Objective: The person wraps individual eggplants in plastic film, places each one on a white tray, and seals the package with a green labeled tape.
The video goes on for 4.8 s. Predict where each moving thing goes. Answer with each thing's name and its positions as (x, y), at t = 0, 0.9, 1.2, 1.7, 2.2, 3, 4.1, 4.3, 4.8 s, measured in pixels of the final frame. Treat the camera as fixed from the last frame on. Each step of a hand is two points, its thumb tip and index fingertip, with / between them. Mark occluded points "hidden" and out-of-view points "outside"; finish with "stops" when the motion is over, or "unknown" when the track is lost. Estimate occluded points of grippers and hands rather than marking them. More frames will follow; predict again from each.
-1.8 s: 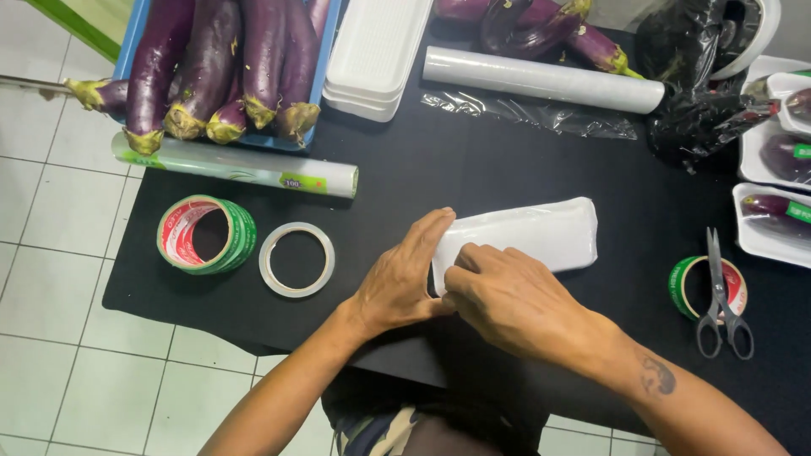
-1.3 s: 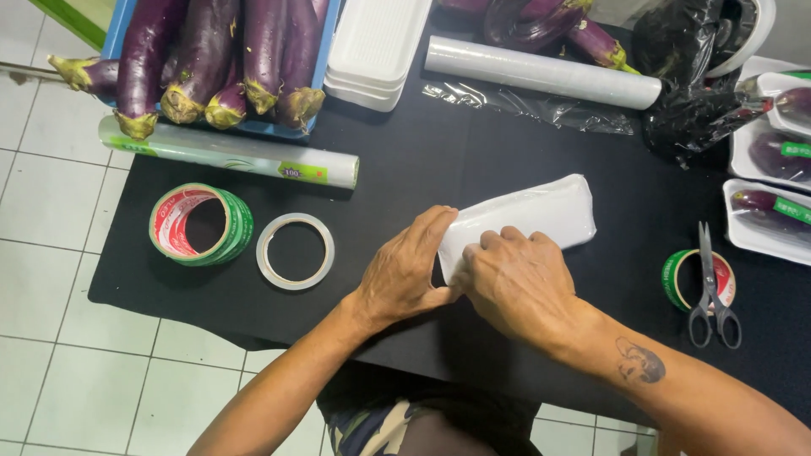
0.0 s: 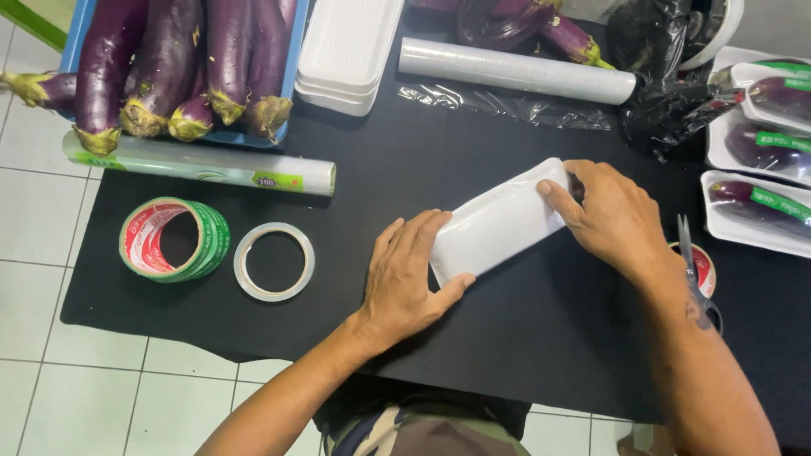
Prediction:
film-wrapped white tray with eggplant: (499, 224) (520, 278) (519, 276) (507, 285) (514, 221) (508, 206) (506, 205) (516, 204) (517, 210)
black-handled scissors: (693, 279) (693, 279) (693, 279) (693, 279) (693, 279) (693, 279) (693, 279) (693, 279) (714, 275)
left hand: (469, 278)/(447, 216) (470, 321)/(456, 244) (471, 323)/(452, 234) (482, 316)/(475, 271) (472, 257)/(486, 179) (486, 249)/(475, 170) (484, 246)/(477, 170) (480, 247)/(478, 170) (484, 222)/(481, 176)
right hand: (546, 184)/(562, 176) (562, 308)/(583, 235) (550, 314)/(569, 229) (567, 295)/(593, 238) (515, 257)/(562, 184) (510, 234)/(550, 175) (515, 235)/(558, 176) (563, 228)/(591, 172) (691, 278)/(703, 276)

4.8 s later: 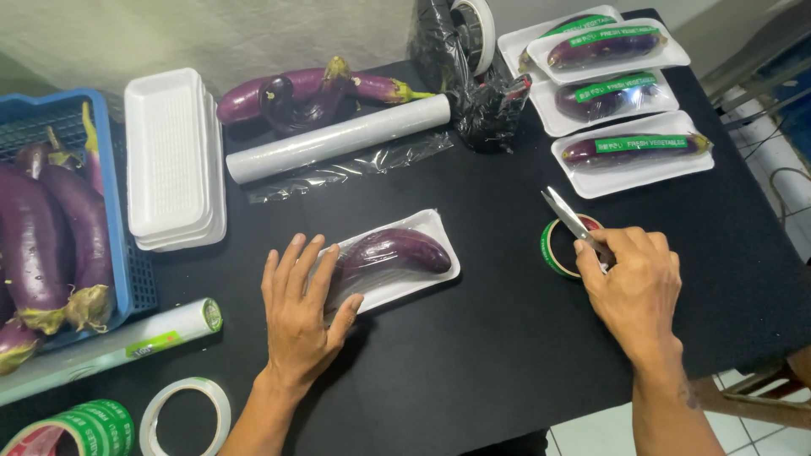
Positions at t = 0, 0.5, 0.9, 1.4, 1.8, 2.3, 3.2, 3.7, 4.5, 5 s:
film-wrapped white tray with eggplant: (380, 267) (380, 266) (363, 272) stops
black-handled scissors: (590, 242) (548, 302) (548, 302) hidden hidden hidden hidden hidden hidden hidden
single roll of green labeled tape: (573, 246) (573, 246) (421, 182) (375, 196) (376, 192) (403, 199) (376, 188) (375, 188) (373, 200) (367, 202)
left hand: (359, 291)/(335, 251) (344, 284)/(330, 250) (456, 273)/(353, 110) (352, 187)/(368, 123) (386, 218)/(357, 107) (401, 226)/(377, 123) (380, 196)/(361, 127) (366, 193)/(356, 125) (369, 218)/(360, 137) (362, 220)/(357, 140)
right hand: (582, 248)/(594, 240) (563, 282)/(573, 257) (461, 237)/(449, 223) (392, 248)/(404, 255) (398, 234)/(406, 238) (431, 180)/(411, 204) (391, 220)/(395, 178) (386, 225)/(396, 163) (381, 236)/(383, 185) (379, 237)/(380, 182)

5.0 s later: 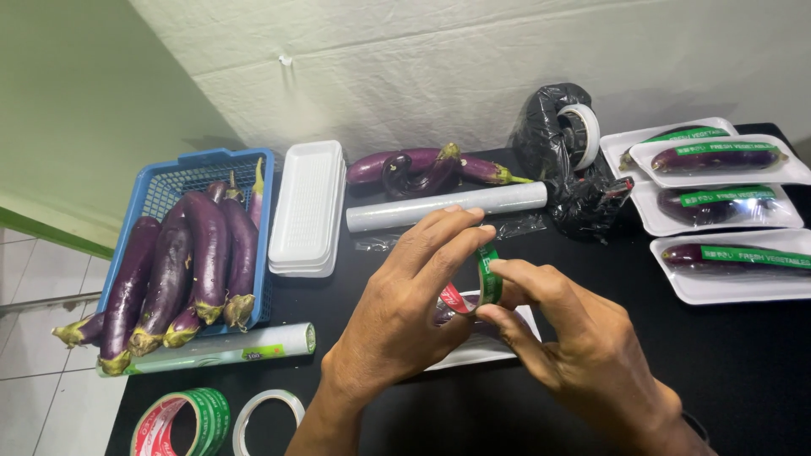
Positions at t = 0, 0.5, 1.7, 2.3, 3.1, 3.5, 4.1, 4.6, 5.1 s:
single roll of green labeled tape: (474, 279) (470, 278) (468, 280) (464, 278) (464, 278) (468, 282) (468, 285) (482, 300) (479, 297)
left hand: (471, 295)/(485, 234) (473, 293)/(482, 232) (473, 297)/(481, 236) (477, 296)/(478, 232) (472, 298)/(478, 232) (472, 301)/(485, 237) (469, 303)/(488, 239) (465, 323)/(506, 251) (465, 322)/(499, 242)
right hand: (486, 313)/(498, 270) (480, 308)/(491, 274) (479, 307)/(483, 282) (475, 309)/(489, 278) (474, 306)/(479, 265) (480, 309)/(481, 285) (479, 308)/(477, 283) (506, 304)/(506, 287) (511, 299)/(503, 277)

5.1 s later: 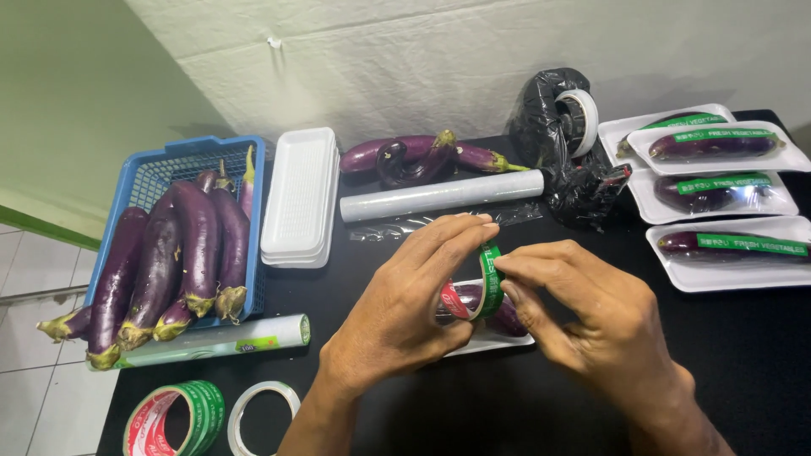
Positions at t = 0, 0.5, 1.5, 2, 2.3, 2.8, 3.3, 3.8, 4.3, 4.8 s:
single roll of green labeled tape: (474, 285) (472, 283) (474, 278) (476, 278) (476, 281) (478, 290) (490, 307) (495, 309) (505, 312) (506, 310)
left hand: (460, 310)/(494, 229) (465, 303)/(491, 229) (481, 294)/(490, 226) (481, 297)/(490, 225) (474, 295)/(492, 227) (461, 310)/(501, 241) (498, 362)/(505, 268) (510, 361)/(507, 268) (520, 366)/(515, 280) (522, 355)/(517, 284)
right hand: (507, 287)/(499, 265) (499, 290)/(497, 273) (496, 286)/(501, 274) (499, 289)/(505, 265) (502, 287)/(501, 274) (510, 276)/(520, 287) (530, 273)/(534, 285) (517, 286)/(536, 291) (518, 271)/(537, 255) (515, 268)/(527, 261)

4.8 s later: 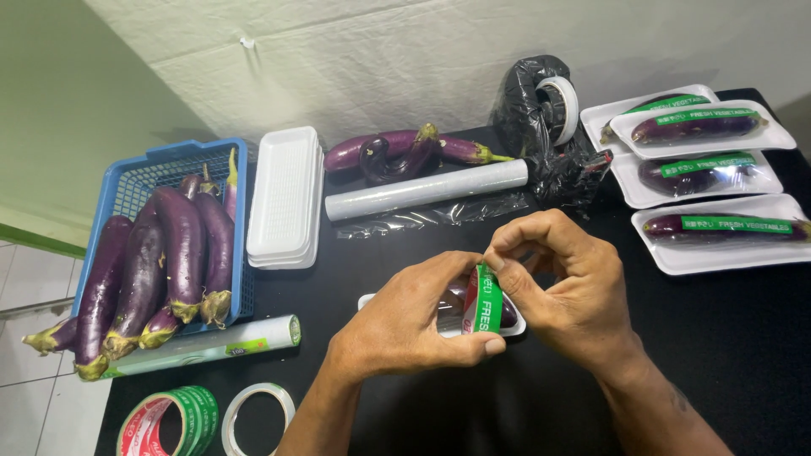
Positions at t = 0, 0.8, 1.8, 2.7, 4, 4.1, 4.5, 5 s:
single roll of green labeled tape: (482, 301) (502, 311) (519, 309) (540, 309) (551, 320) (553, 328) (558, 375) (568, 384)
left hand: (496, 345)/(494, 275) (523, 370)/(512, 272) (527, 373)/(533, 261) (552, 364)/(551, 270) (565, 369)/(556, 282) (571, 383)/(567, 289) (563, 421)/(606, 314) (592, 421)/(615, 323)
right hand: (488, 259)/(499, 251) (531, 256)/(563, 244) (565, 229)/(600, 203) (600, 221)/(655, 223) (619, 221)/(679, 219) (621, 223)/(676, 218) (567, 248)/(573, 234) (534, 250)/(520, 222)

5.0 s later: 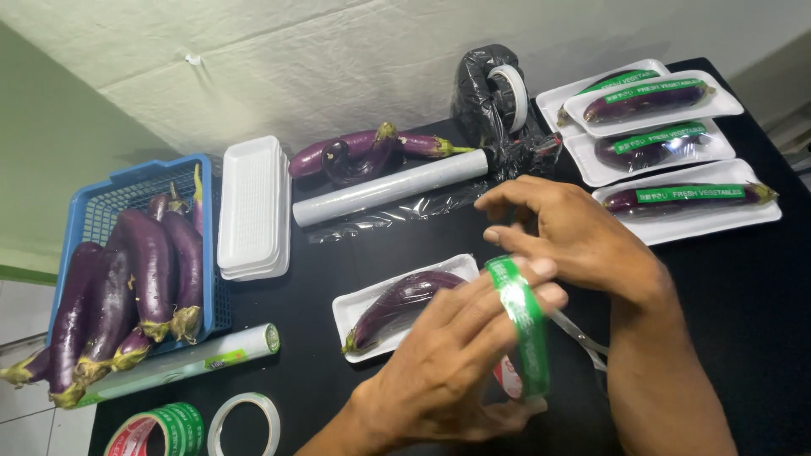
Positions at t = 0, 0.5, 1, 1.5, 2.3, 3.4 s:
black-handled scissors: (588, 345) (588, 345) (588, 345) (577, 334) (621, 354) (656, 396)
single roll of green labeled tape: (520, 365) (427, 287) (450, 303) (452, 315) (473, 337) (493, 377)
left hand: (547, 398)/(554, 301) (454, 318)/(406, 185) (485, 347)/(450, 205) (496, 363)/(463, 212) (505, 392)/(503, 233) (523, 444)/(544, 272)
right hand: (490, 238)/(476, 211) (455, 335)/(450, 331) (477, 356)/(473, 353) (567, 342)/(565, 317) (644, 392)/(620, 344) (700, 454)/(633, 383)

